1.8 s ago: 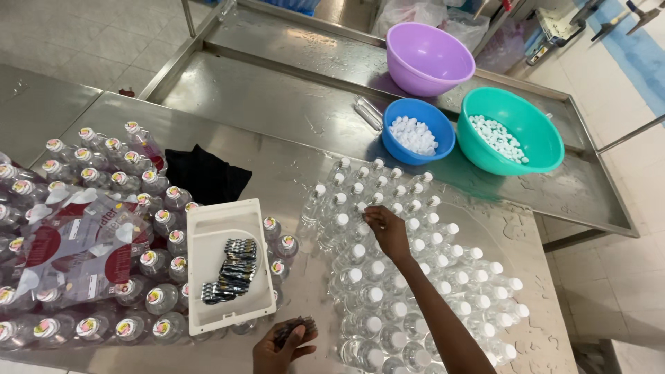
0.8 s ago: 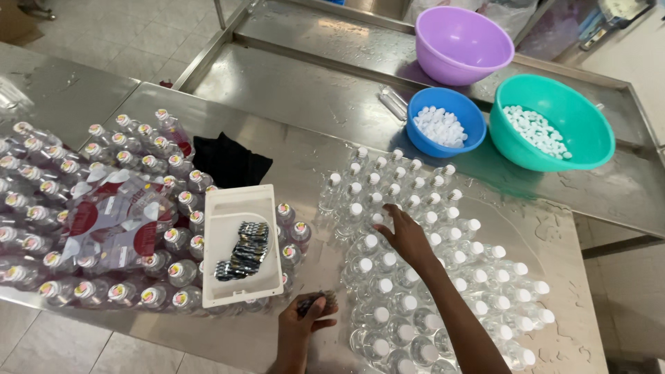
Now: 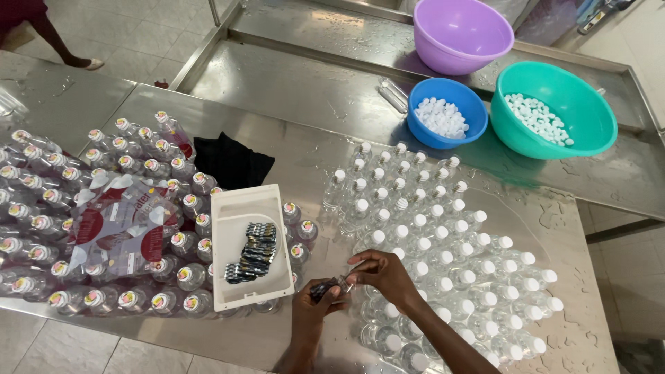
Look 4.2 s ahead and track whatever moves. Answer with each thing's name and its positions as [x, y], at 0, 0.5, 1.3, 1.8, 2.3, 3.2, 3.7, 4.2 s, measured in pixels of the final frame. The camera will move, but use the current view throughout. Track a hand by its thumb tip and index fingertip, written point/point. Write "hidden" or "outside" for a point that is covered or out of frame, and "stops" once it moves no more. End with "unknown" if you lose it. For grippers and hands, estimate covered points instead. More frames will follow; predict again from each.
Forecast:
bunch of dark striped cap seals: [325, 288] [314, 291] [317, 306] [313, 307] [320, 303] [341, 305] [328, 309] [327, 314]
clear striped cap seal: [347, 280] [355, 234] [368, 205] [363, 200] [363, 193] hidden hidden hidden
clear striped cap seal: hidden hidden hidden hidden hidden [369, 302] [450, 201] [448, 209]
left hand: [339, 293]/[338, 288] [324, 295]/[322, 291] [327, 310]/[323, 307] [322, 311]/[319, 308] [328, 306]/[326, 304] [357, 310]/[356, 308] [339, 311]/[337, 308] [334, 318]/[336, 311]
right hand: [350, 282]/[351, 269] [361, 240]/[355, 233] [366, 215]/[365, 206] [363, 217]/[357, 204] [362, 222]/[356, 199] [371, 306]/[373, 297] [443, 207]/[443, 198] [441, 213]/[446, 211]

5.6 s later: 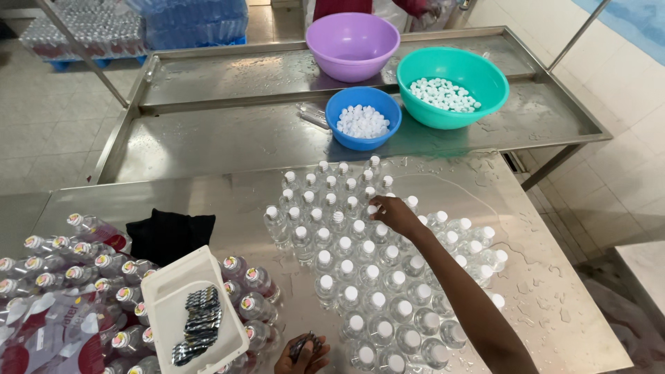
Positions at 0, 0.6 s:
bunch of dark striped cap seals: [302, 346] [306, 329]
left hand: [310, 346]/[311, 341] [317, 330]/[318, 327]
right hand: [369, 223]/[369, 209] [356, 250]/[357, 239]

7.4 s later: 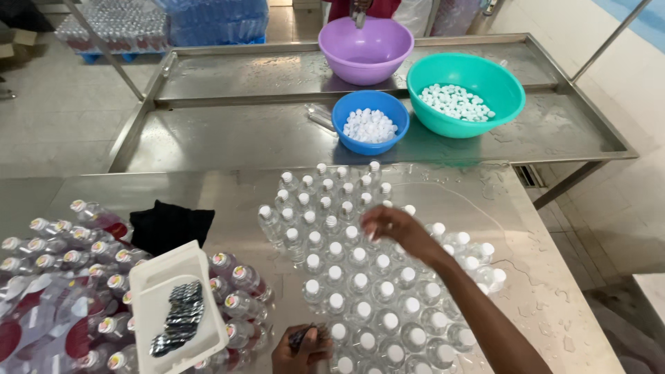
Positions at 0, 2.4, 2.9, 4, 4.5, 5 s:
bunch of dark striped cap seals: [304, 338] [288, 339] [302, 317] [285, 350] stops
clear striped cap seal: [365, 224] [411, 210] [402, 208] stops
clear striped cap seal: hidden hidden [315, 305] [386, 206] [393, 221] [391, 221]
left hand: [314, 334]/[315, 333] [288, 345]/[305, 331] [315, 322]/[319, 317] [295, 353]/[293, 349] [296, 351]/[295, 348] [290, 350]/[290, 348]
right hand: [385, 229]/[372, 230] [402, 223]/[406, 201] [317, 319]/[318, 307] [389, 215]/[388, 206] [390, 231]/[395, 221] [388, 234]/[390, 218]

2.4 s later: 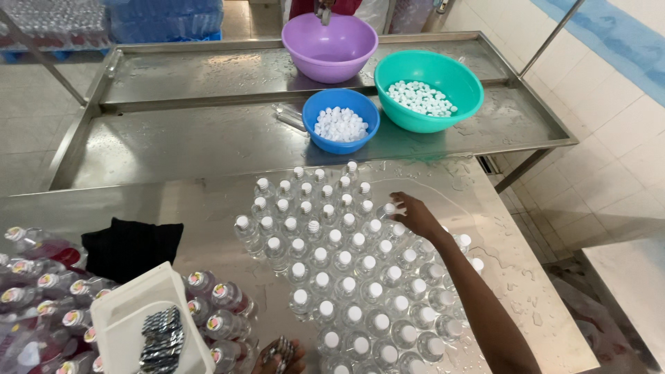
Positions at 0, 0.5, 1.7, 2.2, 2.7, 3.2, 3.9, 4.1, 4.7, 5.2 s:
bunch of dark striped cap seals: [279, 351] [296, 330] [278, 363] [280, 362] [275, 362] [296, 322] [283, 333] [276, 336] [264, 359] [275, 347]
clear striped cap seal: hidden [311, 318] [371, 207] [378, 221] [376, 220] [372, 224] [372, 224] [372, 224] hidden hidden
clear striped cap seal: hidden hidden hidden hidden hidden [316, 313] [319, 311] [344, 240] [360, 234] [360, 235]
left hand: [281, 358]/[296, 340] [310, 333]/[313, 328] [289, 365]/[285, 361] [289, 363]/[287, 360] [283, 363]/[282, 360] [309, 326]/[310, 324] [296, 334]/[298, 330] [286, 338]/[287, 334] [271, 359]/[271, 359] [282, 349]/[282, 348]
right hand: [385, 221]/[387, 199] [312, 330]/[312, 318] [373, 214]/[371, 206] [375, 230]/[379, 219] [373, 233]/[373, 217] [329, 311]/[329, 298] [328, 315]/[324, 307] [348, 250]/[346, 241] [360, 240]/[362, 236] [361, 246]/[364, 240]

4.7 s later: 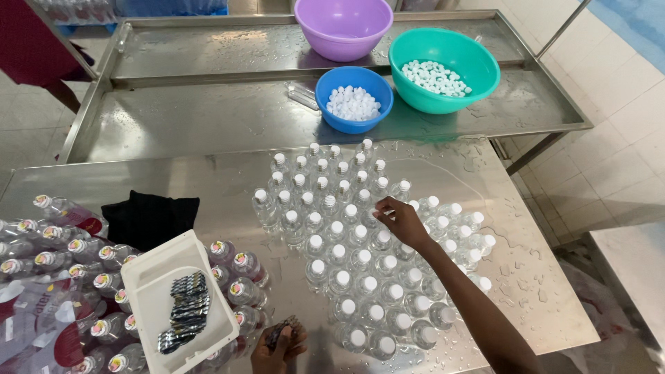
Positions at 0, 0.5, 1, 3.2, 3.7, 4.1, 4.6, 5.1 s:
bunch of dark striped cap seals: [283, 331] [294, 320] [300, 313] hidden hidden hidden [280, 334] [285, 331]
left hand: [289, 332]/[288, 332] [301, 321]/[300, 321] [309, 313]/[310, 313] unknown
right hand: [376, 219]/[378, 216] [376, 225]/[379, 219] [345, 278]/[346, 262] [346, 218]/[339, 203] [330, 213]/[320, 202] [320, 233]/[313, 217] [302, 210]/[292, 188] [291, 256]/[286, 246]

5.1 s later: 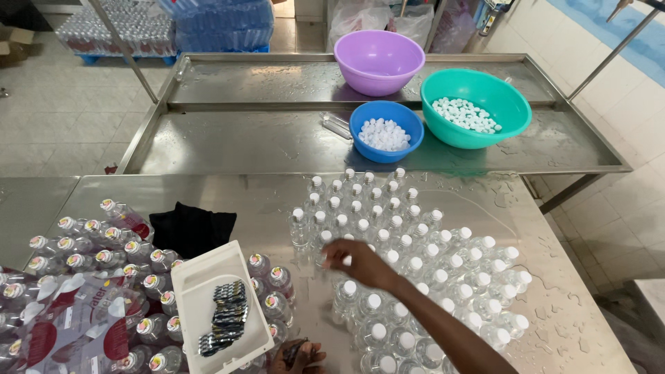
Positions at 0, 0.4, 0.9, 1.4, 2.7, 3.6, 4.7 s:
bunch of dark striped cap seals: [316, 350] [320, 348] [332, 351] [335, 349] [314, 352] [309, 356] [310, 360]
clear striped cap seal: hidden [334, 339] [346, 342] [352, 340] [370, 231] stops
right hand: [330, 273]/[325, 263] [339, 354]/[335, 340] [354, 344]/[346, 340] [352, 345]/[353, 329] [373, 240]/[370, 229] [375, 241]/[372, 235] [370, 255]/[372, 239]

